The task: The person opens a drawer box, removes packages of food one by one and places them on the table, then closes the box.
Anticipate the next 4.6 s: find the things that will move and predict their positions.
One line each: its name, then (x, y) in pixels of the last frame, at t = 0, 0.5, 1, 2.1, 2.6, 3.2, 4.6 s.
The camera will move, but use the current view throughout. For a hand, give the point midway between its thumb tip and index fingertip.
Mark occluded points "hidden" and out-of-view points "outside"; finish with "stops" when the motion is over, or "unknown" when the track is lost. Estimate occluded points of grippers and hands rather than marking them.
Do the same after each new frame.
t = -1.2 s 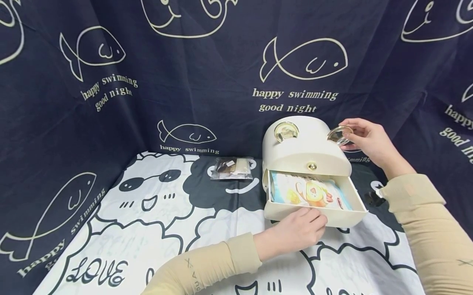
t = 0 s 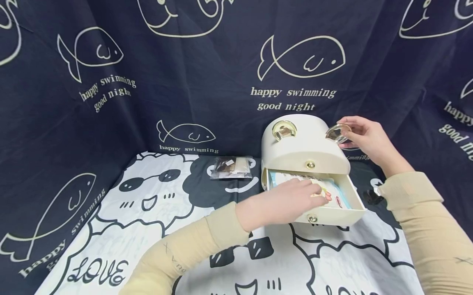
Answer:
blue and white snack packet: (319, 190) (319, 190) (314, 191) (315, 191) (316, 188) (316, 185) (329, 192)
left hand: (322, 206) (310, 197) (307, 195) (315, 193) (322, 191) (323, 185) (328, 185)

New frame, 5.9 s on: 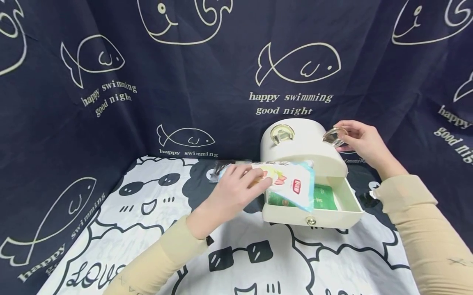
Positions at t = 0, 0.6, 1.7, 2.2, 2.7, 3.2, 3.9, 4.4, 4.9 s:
blue and white snack packet: (272, 180) (236, 176) hidden (200, 154) (199, 158) (201, 160) (200, 162) (198, 166) (185, 166)
left hand: (268, 182) (232, 181) (196, 169) (191, 168) (191, 167) (193, 167) (193, 166) (193, 169) (192, 170)

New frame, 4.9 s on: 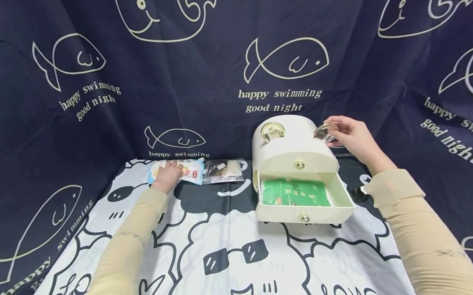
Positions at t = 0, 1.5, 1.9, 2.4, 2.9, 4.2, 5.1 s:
left hand: (183, 172) (203, 167) (214, 167) (237, 170) (262, 174) (295, 194) (301, 196)

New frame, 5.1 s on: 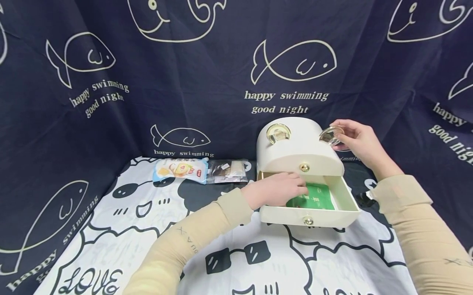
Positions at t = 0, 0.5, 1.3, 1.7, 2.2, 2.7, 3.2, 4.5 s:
green food pouch: (307, 197) (310, 196) (311, 196) (310, 195) (311, 198) (311, 197) (314, 196) (327, 190)
left hand: (305, 198) (308, 198) (311, 201) (311, 202) (313, 199) (315, 199) (316, 197) (319, 189)

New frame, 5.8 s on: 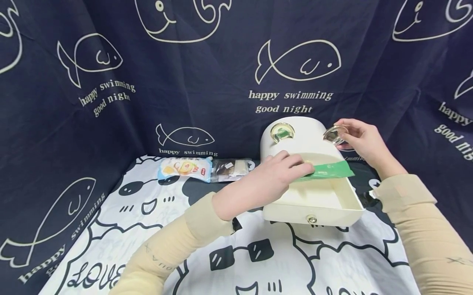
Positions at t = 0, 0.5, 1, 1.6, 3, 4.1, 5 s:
green food pouch: (318, 170) (305, 162) (289, 159) (261, 158) (234, 177) (232, 190) (232, 193)
left hand: (305, 173) (291, 169) (274, 166) (255, 168) (236, 185) (236, 197) (236, 200)

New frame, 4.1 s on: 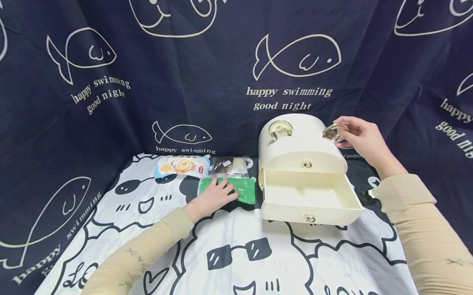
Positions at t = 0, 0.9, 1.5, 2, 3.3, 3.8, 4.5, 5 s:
green food pouch: (230, 189) (229, 192) (228, 194) (227, 195) (222, 195) stops
left hand: (234, 195) (234, 199) (235, 202) (234, 204) (252, 196) (272, 203) (298, 215) (314, 223)

